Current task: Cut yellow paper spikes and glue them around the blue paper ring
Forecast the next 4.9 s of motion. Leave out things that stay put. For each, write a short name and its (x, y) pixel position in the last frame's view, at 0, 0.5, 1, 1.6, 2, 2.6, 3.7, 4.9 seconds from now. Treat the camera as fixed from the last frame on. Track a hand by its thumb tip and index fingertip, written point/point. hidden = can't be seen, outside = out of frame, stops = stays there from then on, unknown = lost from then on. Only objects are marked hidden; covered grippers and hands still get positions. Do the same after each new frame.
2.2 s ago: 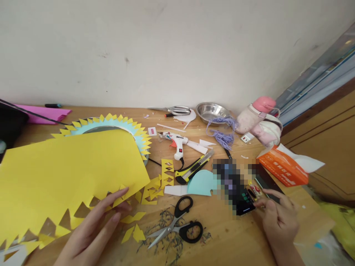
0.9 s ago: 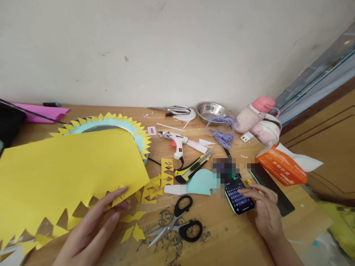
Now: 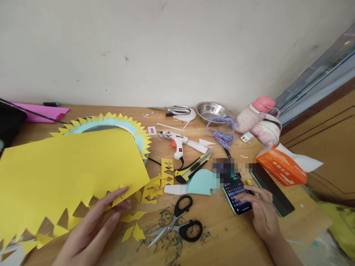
right hand: (252, 201)/(239, 201) (264, 199)/(250, 202) (253, 203)/(239, 202) (260, 199)/(246, 198) (265, 202)/(248, 198) (257, 198)/(244, 195) (254, 198)/(242, 200) (264, 199)/(252, 203)

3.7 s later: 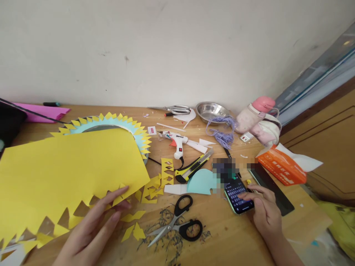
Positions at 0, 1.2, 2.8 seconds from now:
smartphone with lit screen: (234, 187) (234, 187) (232, 175)
right hand: (254, 198)/(242, 199) (264, 199)/(252, 202) (229, 196)/(243, 178)

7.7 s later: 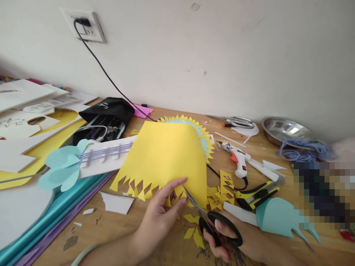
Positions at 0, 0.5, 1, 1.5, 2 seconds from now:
black-handled scissors: (207, 217) (206, 216) (206, 217) (205, 217) (210, 229)
left hand: (185, 197)/(185, 180) (187, 198)/(186, 179) (188, 198)/(186, 179) (187, 201)/(184, 177) (181, 199)/(177, 173)
right hand: (216, 218)/(211, 244) (212, 220)/(213, 242) (211, 220)/(213, 241) (212, 219)/(212, 242) (222, 231)/(221, 261)

